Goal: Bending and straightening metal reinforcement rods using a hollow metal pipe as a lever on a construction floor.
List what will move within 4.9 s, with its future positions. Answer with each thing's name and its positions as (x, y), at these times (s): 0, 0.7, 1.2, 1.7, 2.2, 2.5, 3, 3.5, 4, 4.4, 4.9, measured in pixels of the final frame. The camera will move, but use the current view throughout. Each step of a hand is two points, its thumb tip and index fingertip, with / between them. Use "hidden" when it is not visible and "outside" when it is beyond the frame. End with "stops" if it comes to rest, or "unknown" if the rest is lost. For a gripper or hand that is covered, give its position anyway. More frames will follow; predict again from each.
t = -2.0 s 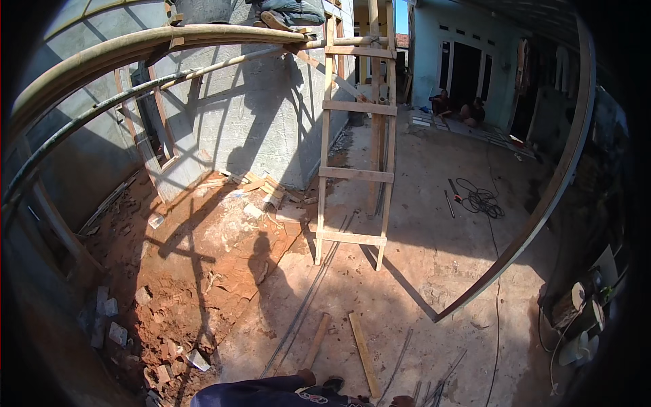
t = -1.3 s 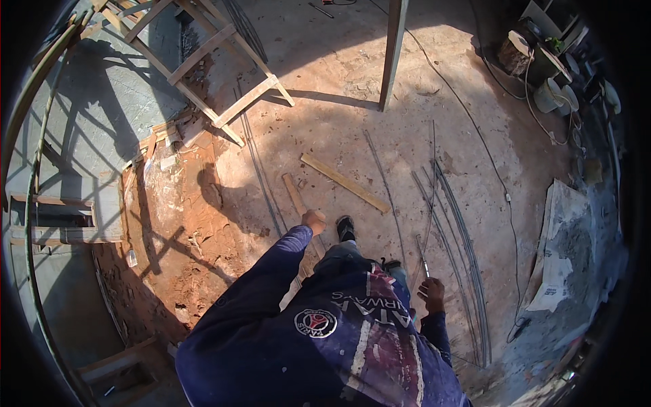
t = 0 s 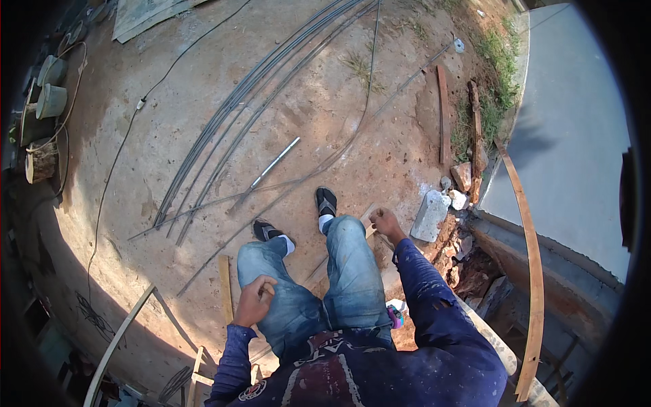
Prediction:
silver pipe rebar bender with hooked tip: (262, 176) (262, 176) (262, 176) (257, 179) (280, 179) (337, 178) (373, 185) (370, 177) (372, 167) (365, 168) (374, 175)
long thin steel rebar rod: (317, 170) (303, 162) (306, 164) (304, 169) (310, 164) (315, 161) (317, 157) (315, 152) (310, 153) (273, 182) (322, 148)
left hand: (268, 295)/(274, 285) (242, 231)/(239, 227) (259, 209)/(253, 200) (259, 219)/(254, 213) (265, 207)/(262, 206) (266, 206)/(264, 207) (262, 205)/(258, 209) (257, 202)/(251, 208) (257, 201)/(251, 206) (260, 194)/(256, 200) (255, 199)/(249, 206)
right hand: (370, 216)/(372, 218) (337, 131)/(336, 132) (347, 131)/(353, 127) (294, 148)/(290, 142) (310, 170)/(313, 162) (361, 210)/(367, 209) (384, 212)/(386, 215) (386, 205)/(384, 200) (398, 196)/(395, 192) (402, 199)/(403, 195) (389, 211)/(393, 207)

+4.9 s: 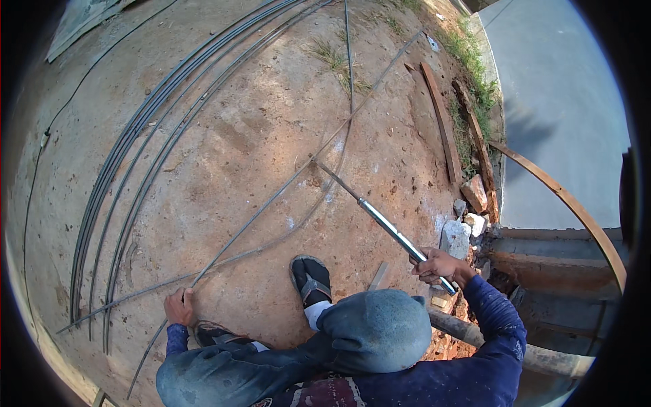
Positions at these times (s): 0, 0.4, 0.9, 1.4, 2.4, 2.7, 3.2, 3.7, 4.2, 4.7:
silver pipe rebar bender with hooked tip: (382, 221) (384, 213) (377, 216) (389, 204) (372, 203) (367, 213) (381, 213) (386, 210) (386, 222) (400, 216)
long thin steel rebar rod: (283, 188) (268, 195) (265, 195) (270, 192) (264, 183) (261, 189) (272, 198) (264, 191) (277, 200) (285, 202)
left hand: (190, 288)/(184, 297) (182, 289)/(178, 300) (184, 290)/(180, 303) (183, 284)/(176, 296) (185, 282)/(181, 296) (187, 286)/(185, 299) (192, 285)/(186, 292) (176, 281)/(173, 294) (205, 294)/(196, 305) (209, 297)/(203, 304)
right hand: (415, 273)/(421, 264) (423, 263)/(428, 254) (416, 268)/(421, 257) (431, 251)/(435, 240) (407, 258)/(413, 248) (398, 268)/(404, 258) (406, 257)/(410, 251) (411, 258)/(414, 253) (410, 270)/(413, 266) (433, 262)/(441, 257)

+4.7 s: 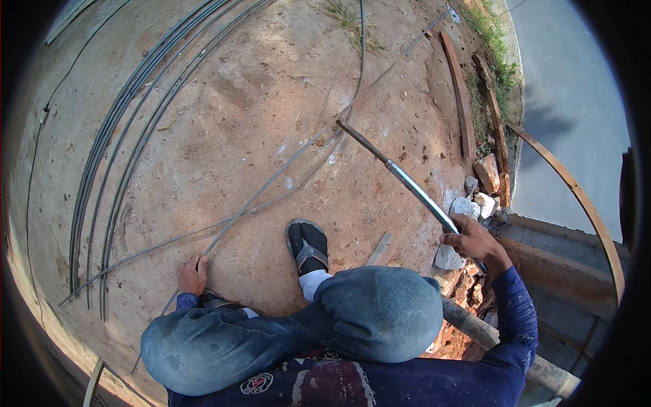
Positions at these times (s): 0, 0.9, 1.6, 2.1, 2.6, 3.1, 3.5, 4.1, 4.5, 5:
silver pipe rebar bender with hooked tip: (413, 186) (397, 179) (397, 179) (397, 179) (397, 179) (405, 188) (430, 192) (402, 199) (416, 192) (414, 185)
long thin steel rebar rod: (291, 161) (268, 135) (255, 145) (255, 164) (284, 142) (285, 168) (288, 169) (287, 173) (286, 176) (289, 170)
left hand: (206, 258)/(199, 266) (186, 261)/(180, 274) (158, 302)/(152, 302) (188, 239)/(182, 218) (268, 162)/(263, 176) (258, 199)/(257, 207) (259, 209)/(258, 208) unknown
right hand: (443, 241)/(452, 237) (364, 204)/(372, 193) (268, 120)/(269, 118) (233, 192)/(233, 189) (329, 209)/(334, 201) (386, 231)/(395, 228) (434, 243)/(437, 243) (439, 229)/(441, 246) (452, 224)/(458, 230) (449, 236)/(454, 226)

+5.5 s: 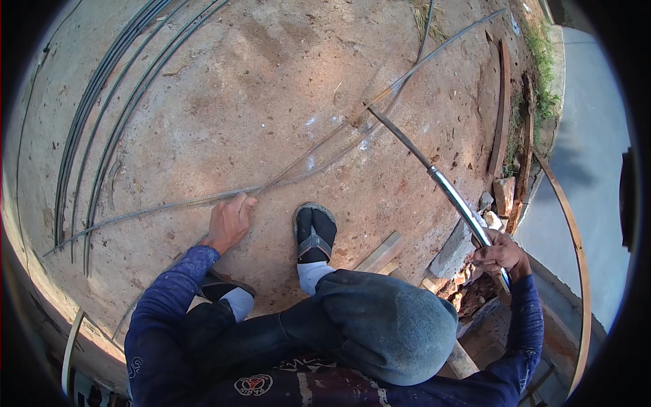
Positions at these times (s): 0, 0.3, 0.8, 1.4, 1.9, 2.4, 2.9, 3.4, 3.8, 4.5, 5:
silver pipe rebar bender with hooked tip: (453, 193) (459, 188) (452, 196) (435, 201) (450, 204) (447, 207) (442, 212) (439, 207) (430, 211) (434, 211) (421, 204)
long thin steel rebar rod: (315, 148) (313, 149) (314, 147) (305, 149) (316, 152) (320, 154) (317, 155) (313, 148) (308, 152) (314, 158) (320, 134)
left hand: (253, 200)/(244, 208) (252, 200)/(245, 205) (245, 201)/(236, 210) (248, 200)/(238, 210) (252, 202)/(239, 213) (245, 204)/(232, 215) (243, 204)/(234, 212) (245, 203)/(237, 210) (246, 201)/(237, 212) (253, 205)/(241, 213) (244, 196)/(232, 207)
right hand: (478, 258)/(483, 248) (488, 252)/(490, 239) (486, 269)/(488, 257) (456, 277)/(466, 268) (475, 272)/(483, 262) (476, 274)/(483, 264) (466, 278)/(473, 265) (462, 279)/(469, 266) (451, 282)/(455, 273) (456, 266)/(457, 258) (407, 258)/(416, 255)

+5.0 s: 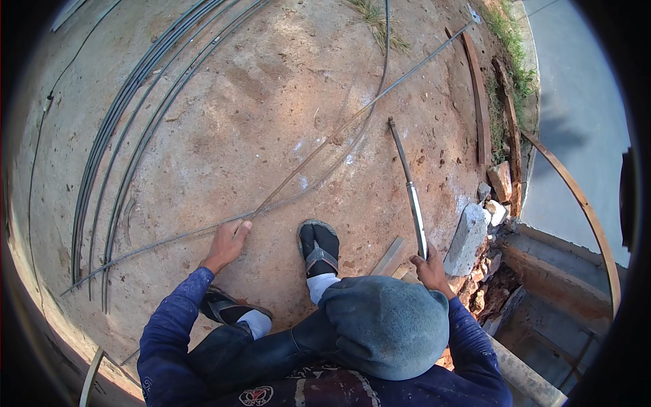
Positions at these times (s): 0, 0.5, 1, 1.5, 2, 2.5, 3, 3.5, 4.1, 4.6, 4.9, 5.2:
silver pipe rebar bender with hooked tip: (415, 203) (390, 244) (390, 244) (390, 244) (390, 244) (390, 244) (376, 201) (405, 211) (424, 215) (433, 197) (432, 196) (433, 192)
long thin steel rebar rod: (310, 158) (305, 158) (319, 163) (288, 163) (278, 162) (289, 177) (284, 188) (285, 180) (287, 185) (282, 191) (285, 182) (286, 180)
left hand: (250, 222)/(241, 234) (245, 221)/(250, 233) (179, 313)/(192, 328) (204, 273)/(201, 280) (211, 280)/(209, 273) (198, 305)/(196, 313) (198, 300)/(195, 308) (200, 294)/(198, 301) (199, 291)/(197, 298) (198, 294)/(194, 295) (194, 292)/(190, 295) (192, 294)/(188, 298)
right hand: (415, 260)/(423, 256) (345, 148)/(336, 150) (385, 91)/(379, 91) (357, 179)/(363, 168) (283, 155)/(279, 156) (302, 156)/(295, 155) (361, 213)/(378, 207) (402, 231)/(405, 233) (431, 226)/(438, 234) (448, 211)/(447, 217) (442, 217)/(446, 216) (445, 218)/(450, 215)

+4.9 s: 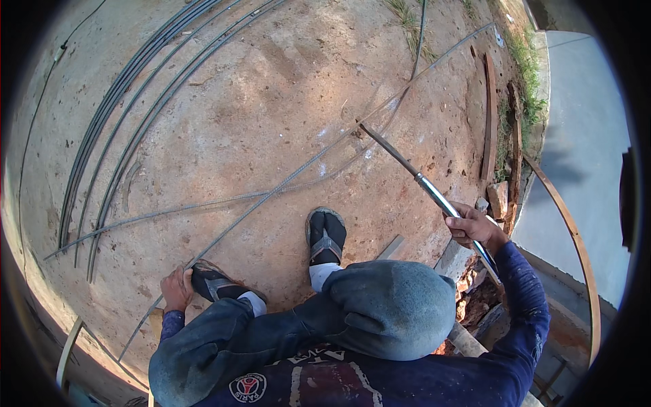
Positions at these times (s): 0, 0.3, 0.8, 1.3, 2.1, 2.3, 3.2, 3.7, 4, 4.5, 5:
silver pipe rebar bender with hooked tip: (440, 199) (442, 196) (434, 198) (435, 200) (426, 212) (424, 207) (431, 197) (427, 197) (421, 199) (425, 197) (436, 197)
long thin steel rebar rod: (303, 167) (305, 164) (299, 163) (305, 166) (304, 148) stops
left hand: (188, 269)/(182, 272) (185, 272)/(180, 275) (183, 272)/(177, 269) (201, 266)/(196, 269) (177, 262)/(171, 268) (180, 262)/(174, 268) (183, 260)/(180, 269) (182, 259)/(178, 266) (184, 260)/(181, 269) (182, 261)/(177, 265) (174, 264)/(167, 265)
right hand: (447, 220)/(450, 220) (451, 221)/(454, 220) (445, 229)/(450, 222) (438, 226)/(443, 220) (428, 239)/(428, 231) (424, 242)/(425, 232) (436, 231)/(434, 217) (433, 232)/(430, 218) (424, 233)/(423, 220) (437, 212)/(432, 225) (442, 212)/(446, 224)

